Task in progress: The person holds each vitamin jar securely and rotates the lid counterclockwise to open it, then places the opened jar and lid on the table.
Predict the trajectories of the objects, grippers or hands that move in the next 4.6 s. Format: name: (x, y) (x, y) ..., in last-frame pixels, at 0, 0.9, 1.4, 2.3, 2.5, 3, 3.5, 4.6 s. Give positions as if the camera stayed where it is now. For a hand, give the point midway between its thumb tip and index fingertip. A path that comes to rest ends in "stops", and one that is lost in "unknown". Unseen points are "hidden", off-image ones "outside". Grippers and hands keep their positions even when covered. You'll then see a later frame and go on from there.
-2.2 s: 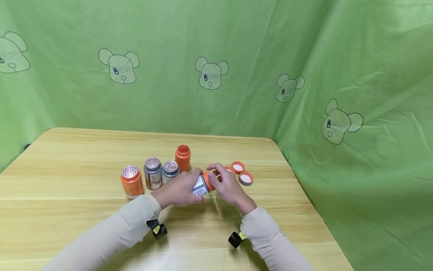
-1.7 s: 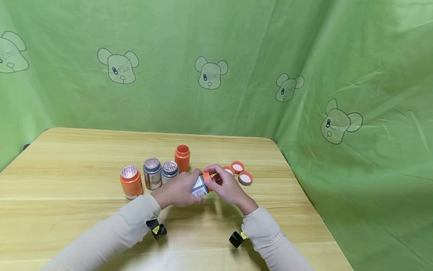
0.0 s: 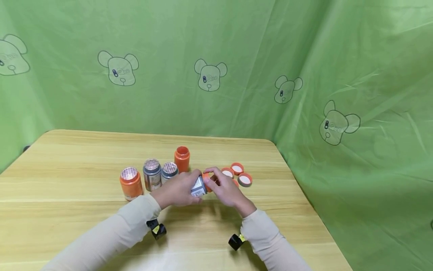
orange jar lid: (208, 181) (209, 183) (209, 184) (209, 183) (208, 182) (208, 182) (209, 182) (229, 180)
right hand: (215, 175) (217, 172) (216, 172) (216, 175) (215, 174) (216, 175) (215, 176) (233, 176)

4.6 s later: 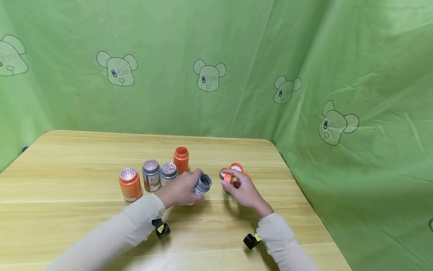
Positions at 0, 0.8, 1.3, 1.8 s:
orange jar lid: (229, 180) (240, 190) (245, 195) (243, 193)
left hand: (215, 186) (216, 184) (214, 180) (209, 173)
right hand: (232, 176) (250, 190) (256, 197) (253, 197)

